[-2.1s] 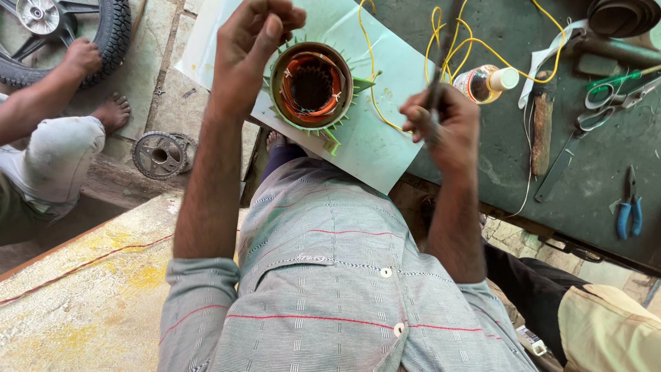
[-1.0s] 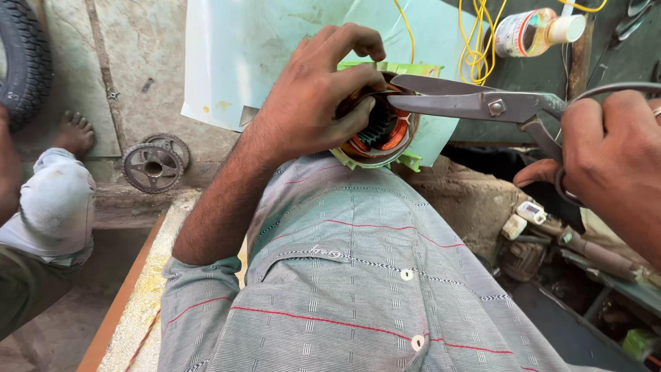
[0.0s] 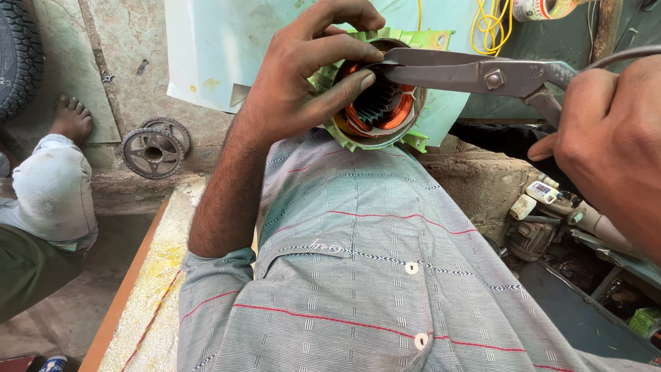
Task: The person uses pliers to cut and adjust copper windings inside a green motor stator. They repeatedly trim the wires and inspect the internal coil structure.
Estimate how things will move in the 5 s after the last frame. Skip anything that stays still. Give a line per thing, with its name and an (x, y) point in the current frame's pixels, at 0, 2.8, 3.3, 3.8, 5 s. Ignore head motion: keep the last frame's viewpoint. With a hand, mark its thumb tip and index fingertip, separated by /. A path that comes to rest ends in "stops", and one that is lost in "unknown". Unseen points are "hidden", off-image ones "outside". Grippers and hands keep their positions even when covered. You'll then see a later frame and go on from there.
green motor stator with copper windings: (380, 93) (371, 97) (371, 94) (359, 99) (364, 92)
large dark metal scissors: (498, 79) hidden hidden (495, 96) (408, 159)
left hand: (369, 80)/(373, 61) (358, 78)/(367, 63) (358, 65)/(354, 60) (333, 71)/(329, 68) unknown

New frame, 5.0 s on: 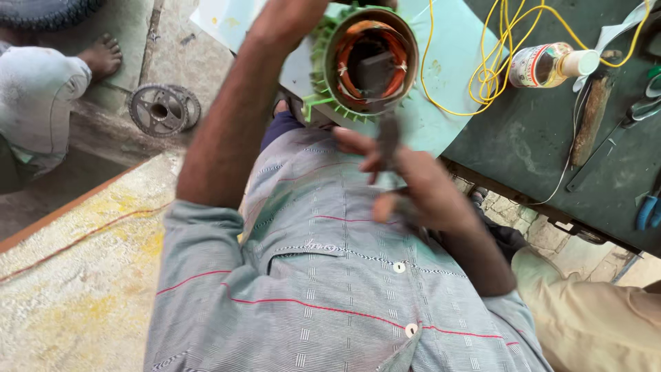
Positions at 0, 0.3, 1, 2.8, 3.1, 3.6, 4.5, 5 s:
green motor stator with copper windings: (369, 66) (371, 60) (361, 42) (355, 48) (354, 49) (354, 40) (367, 52) (361, 68)
large dark metal scissors: (388, 139) (481, 117) (467, 132) hidden hidden hidden (438, 100) (531, 58)
right hand: (378, 215)/(371, 157) (457, 155)/(491, 151) (515, 147)/(561, 139) unknown

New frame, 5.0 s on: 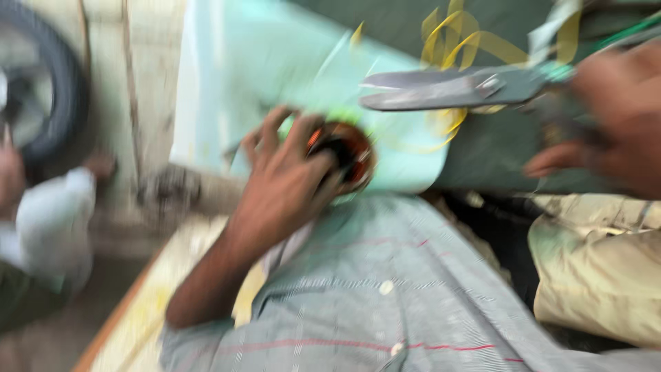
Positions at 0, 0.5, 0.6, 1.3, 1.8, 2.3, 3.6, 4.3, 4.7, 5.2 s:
green motor stator with copper windings: (336, 153) (329, 162) (334, 167) (350, 172) (345, 154) (305, 132) (299, 162) (276, 143) (279, 141) (280, 139)
large dark metal scissors: (491, 88) (434, 116) (420, 117) (396, 92) (386, 86) (401, 79) (365, 107) (342, 78) (343, 83) (337, 89)
left hand: (339, 179)/(328, 172) (338, 185)/(325, 178) (338, 188)/(339, 182) (337, 205)/(352, 201) (341, 179)/(345, 175) (310, 111)/(309, 103) (293, 173)/(290, 158) (253, 170)/(289, 157) (276, 157)/(291, 151) (275, 155)/(287, 149)
right hand: (524, 150)/(576, 101) (409, 164)/(431, 163) (395, 156)/(410, 160) (377, 132)/(382, 130) (384, 130)/(384, 125) (407, 125)/(411, 115) (368, 149)/(368, 132) (325, 120)/(323, 119) (323, 124)/(324, 121) (318, 131)/(325, 127)

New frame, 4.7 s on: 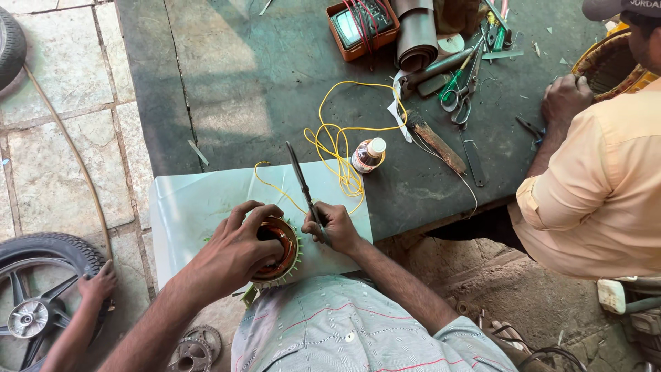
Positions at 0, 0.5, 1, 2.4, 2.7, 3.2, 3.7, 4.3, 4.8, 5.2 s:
green motor stator with copper windings: (268, 251) (272, 251) (284, 248) (269, 240) stops
large dark metal scissors: (307, 193) (306, 199) (327, 197) (311, 192) stops
left hand: (268, 263)/(279, 253) (270, 264)/(279, 255) (291, 262)/(292, 260) (262, 253)/(263, 242) (215, 194)/(193, 164) (230, 238)/(248, 215) (220, 222)/(241, 210) (253, 263)/(278, 257) (248, 265)/(274, 259) (254, 263)/(278, 259)
right hand: (304, 227)/(309, 226) (304, 234)/(313, 230) (317, 222)/(326, 222) (310, 229)/(317, 224) stops

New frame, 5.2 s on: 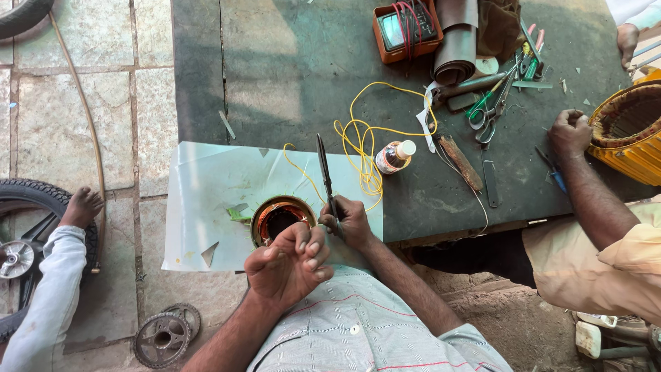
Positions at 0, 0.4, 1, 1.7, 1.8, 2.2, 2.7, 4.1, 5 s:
green motor stator with copper windings: (282, 225) (282, 225) (287, 219) (288, 226) (289, 221) (288, 218) (282, 207) (254, 213) (250, 217)
large dark metal scissors: (327, 184) (338, 180) (332, 180) (354, 192) (337, 217) (297, 254) (306, 225) (322, 196) (321, 185)
left hand: (272, 250)/(296, 249) (258, 289)/(282, 282) (315, 260)/(309, 221) (295, 255)/(288, 250) (295, 253)/(287, 248) (295, 255)/(289, 249) (286, 247)/(277, 228) (205, 211)/(216, 209) (200, 222)/(216, 205)
right hand: (322, 219)/(327, 216) (330, 212)/(334, 213) (325, 213)/(330, 213) (325, 234)/(335, 226) (321, 239)/(328, 230) (324, 235)/(320, 230) (330, 226)/(327, 210) (344, 216)/(357, 184) (347, 219)/(353, 179)

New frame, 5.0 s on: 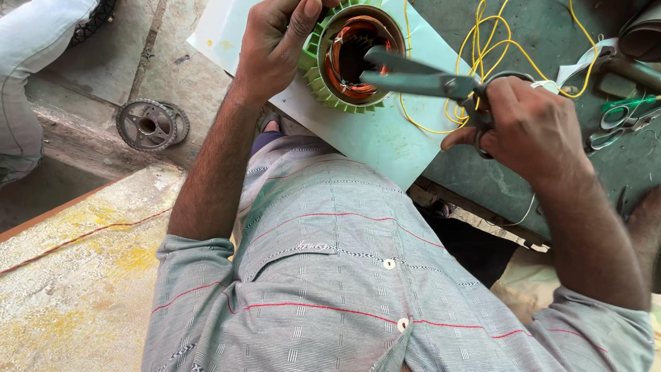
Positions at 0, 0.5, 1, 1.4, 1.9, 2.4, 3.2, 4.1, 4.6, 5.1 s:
green motor stator with copper windings: (355, 57) (359, 57) (358, 59) (359, 58) (360, 57) (360, 64) (384, 88) (388, 91) (394, 88) (414, 89)
large dark metal scissors: (450, 86) (437, 95) (441, 93) (434, 101) (436, 99) (463, 91) (459, 153) (438, 158) (437, 156) (423, 161)
left hand: (311, 10)/(334, 6) (316, 11)/(336, 8) (312, 13)/(335, 9) (310, 13)/(333, 11) (311, 12)/(333, 10) (321, 26)/(336, 13) (372, 122)/(367, 114) (352, 117)/(361, 116) (351, 103)/(370, 97) (352, 96)/(369, 84)
right hand: (444, 143)/(492, 107) (450, 137)/(499, 112) (453, 138)/(485, 110) (451, 145)/(494, 115) (456, 138)/(508, 120) (435, 156)/(488, 130) (420, 192)/(466, 185) (407, 191)/(439, 185) (411, 192)/(453, 180) (412, 194)/(459, 195)

